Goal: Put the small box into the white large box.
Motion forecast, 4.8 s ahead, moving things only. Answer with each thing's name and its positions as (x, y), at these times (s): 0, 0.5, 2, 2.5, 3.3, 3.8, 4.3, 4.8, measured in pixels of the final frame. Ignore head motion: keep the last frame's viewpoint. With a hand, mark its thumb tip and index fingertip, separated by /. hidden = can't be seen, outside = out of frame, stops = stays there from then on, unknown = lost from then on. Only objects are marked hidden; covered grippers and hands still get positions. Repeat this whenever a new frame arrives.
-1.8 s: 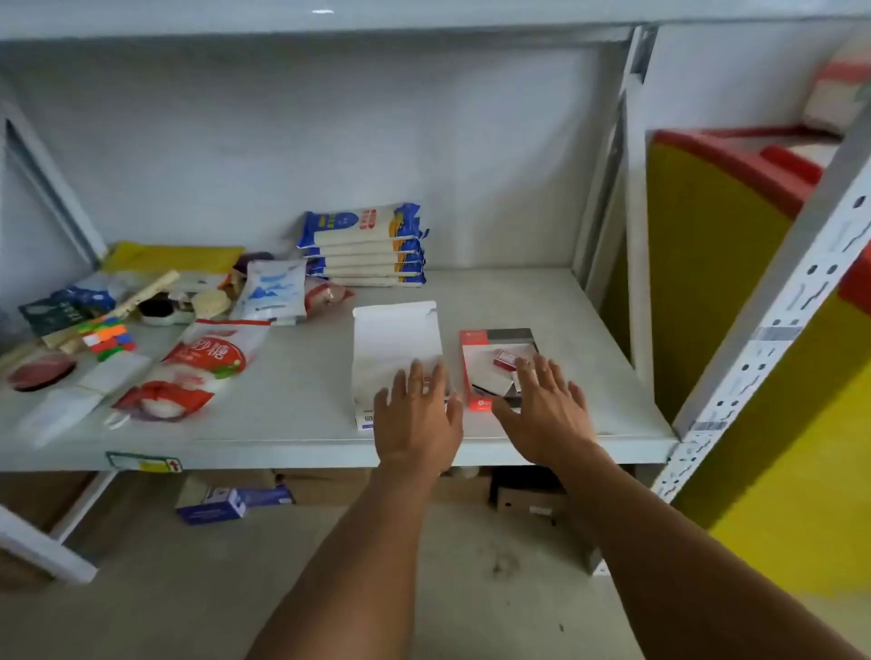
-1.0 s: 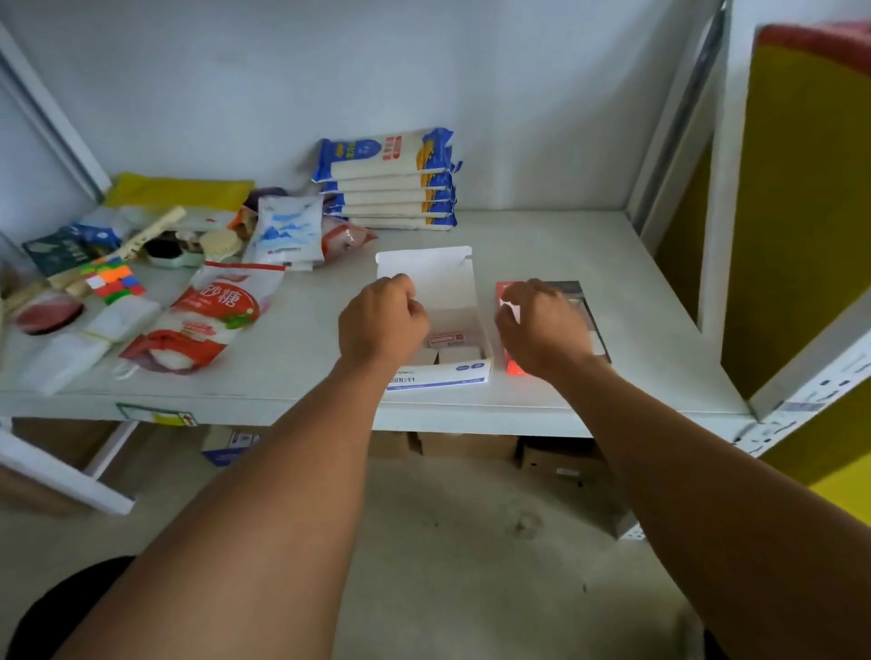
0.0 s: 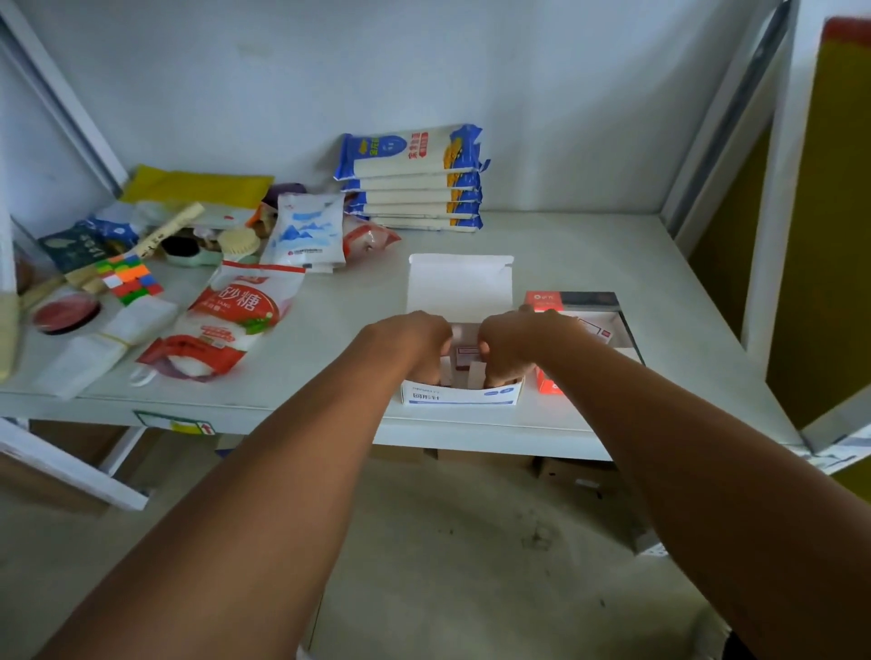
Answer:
small red and white box: (467, 357) (467, 357) (473, 350) (567, 291) hidden hidden (564, 335) (564, 335)
small white and blue box: (444, 369) (453, 367) (456, 369) (452, 365) (446, 359) (446, 352) stops
small white and blue box: (478, 374) (480, 369) (483, 370) (483, 370) (479, 368) (484, 356) (479, 346) (487, 350)
left hand: (434, 382)/(437, 367) (451, 382)/(443, 371) (454, 375)/(467, 345) (461, 366)/(468, 353) (436, 368)/(457, 339) (445, 360)/(446, 329) (446, 361)/(444, 328) (461, 334)/(442, 305)
right hand: (487, 384)/(487, 362) (468, 384)/(485, 363) (488, 355)/(486, 357) (574, 292)/(570, 293) (479, 377)/(482, 346) (505, 359)/(485, 340) (491, 353)/(485, 331) (558, 302)/(551, 309)

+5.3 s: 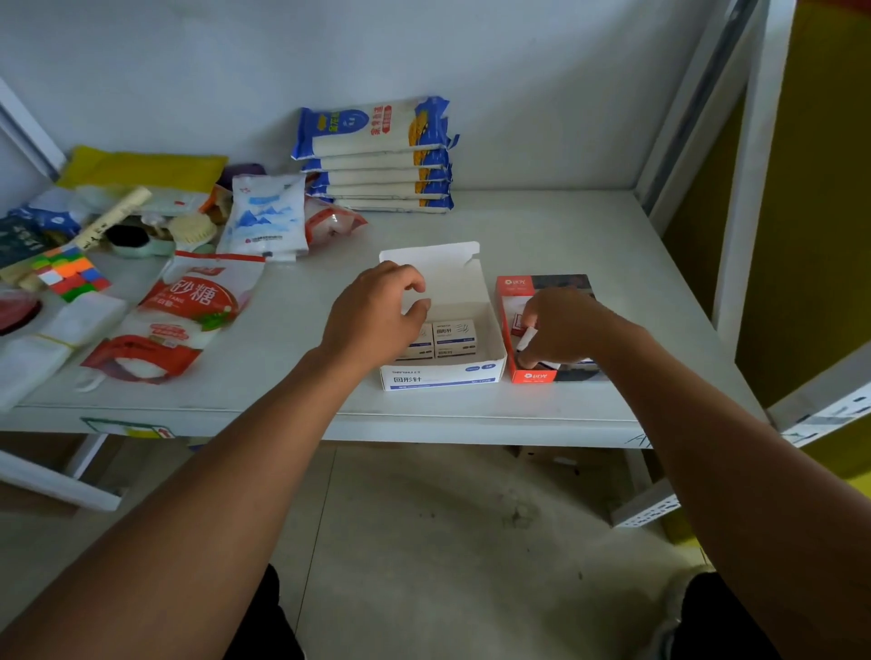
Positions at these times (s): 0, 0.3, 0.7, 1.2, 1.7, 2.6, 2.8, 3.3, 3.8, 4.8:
small white and blue box: (528, 339) (489, 270) (421, 332) (413, 326) (423, 313) (409, 359) stops
small white and blue box: (579, 352) (579, 352) (579, 352) (579, 352) (579, 352) (579, 352) (579, 352) (579, 335) (443, 308) (447, 361)
left hand: (424, 301)/(419, 289) (409, 319)/(421, 301) (427, 359)/(426, 321) (427, 341)/(426, 304) (417, 285)/(407, 320) (387, 315)/(381, 326) (408, 308)/(402, 322) (425, 306)/(419, 323) (444, 292)/(449, 308) (384, 331)/(388, 335)
right hand: (521, 365)/(522, 334) (473, 294)/(482, 253) (431, 349)/(428, 320) (424, 325)/(428, 286) (432, 337)/(432, 302) (468, 316)/(469, 311) (551, 338)/(555, 315) (546, 318)/(568, 301) (486, 329)/(467, 295) (474, 363)/(473, 331)

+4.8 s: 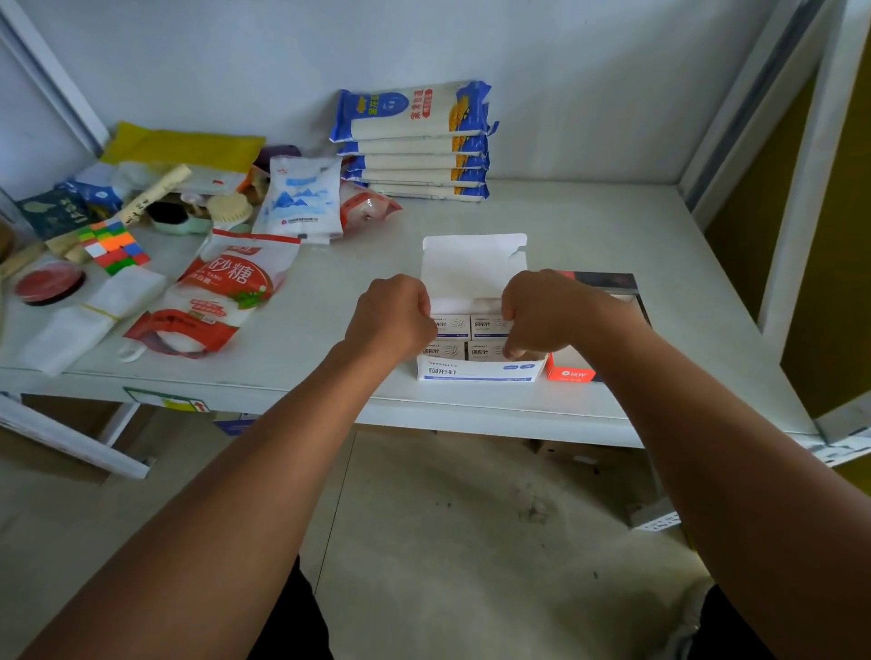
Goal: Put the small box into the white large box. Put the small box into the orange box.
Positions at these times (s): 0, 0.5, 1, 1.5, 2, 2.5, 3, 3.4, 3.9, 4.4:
small red and white box: (572, 324) (572, 324) (572, 324) (569, 325) (577, 320) (571, 318) (581, 309) (579, 300) stops
small red and white box: (611, 316) (611, 316) (611, 316) (611, 316) (611, 316) (611, 316) (611, 316) (611, 316) (632, 324) (625, 306)
left hand: (420, 318)/(424, 322) (422, 320)/(424, 322) (431, 318)/(426, 308) (450, 288)/(443, 273) (456, 300)/(456, 293) (538, 382)/(528, 337) (563, 324)/(554, 324) (561, 326)/(552, 322) (597, 367)/(564, 357) (555, 354)/(566, 347)
right hand: (510, 355)/(510, 323) (508, 355)/(506, 332) (605, 280)/(598, 285) (562, 334)/(573, 308) (578, 326)/(577, 303) (586, 334)/(581, 301) (580, 313)/(584, 306) (580, 312)/(585, 294) (609, 338)/(605, 315) (604, 318)/(596, 298)

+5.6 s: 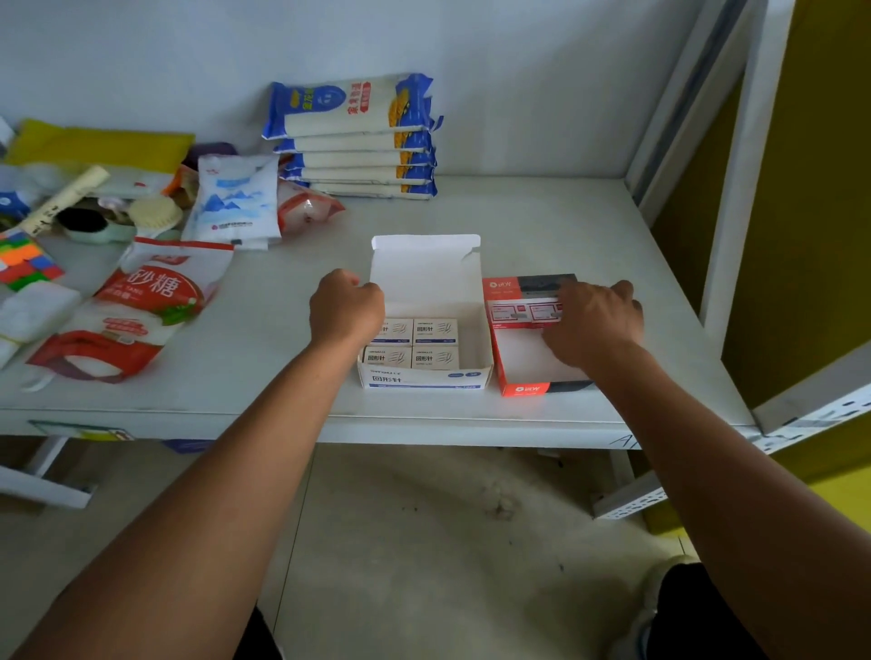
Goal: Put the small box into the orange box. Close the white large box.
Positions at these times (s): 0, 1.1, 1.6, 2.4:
large white box with lid: (426, 331) (429, 348) (436, 342) (439, 305)
left hand: (363, 297)/(371, 298) (404, 325)/(405, 301) (432, 363)/(416, 309) (437, 324)/(432, 279)
right hand: (551, 324)/(567, 292) (465, 362)/(464, 328) (517, 328)/(519, 327) (476, 374)/(488, 363)

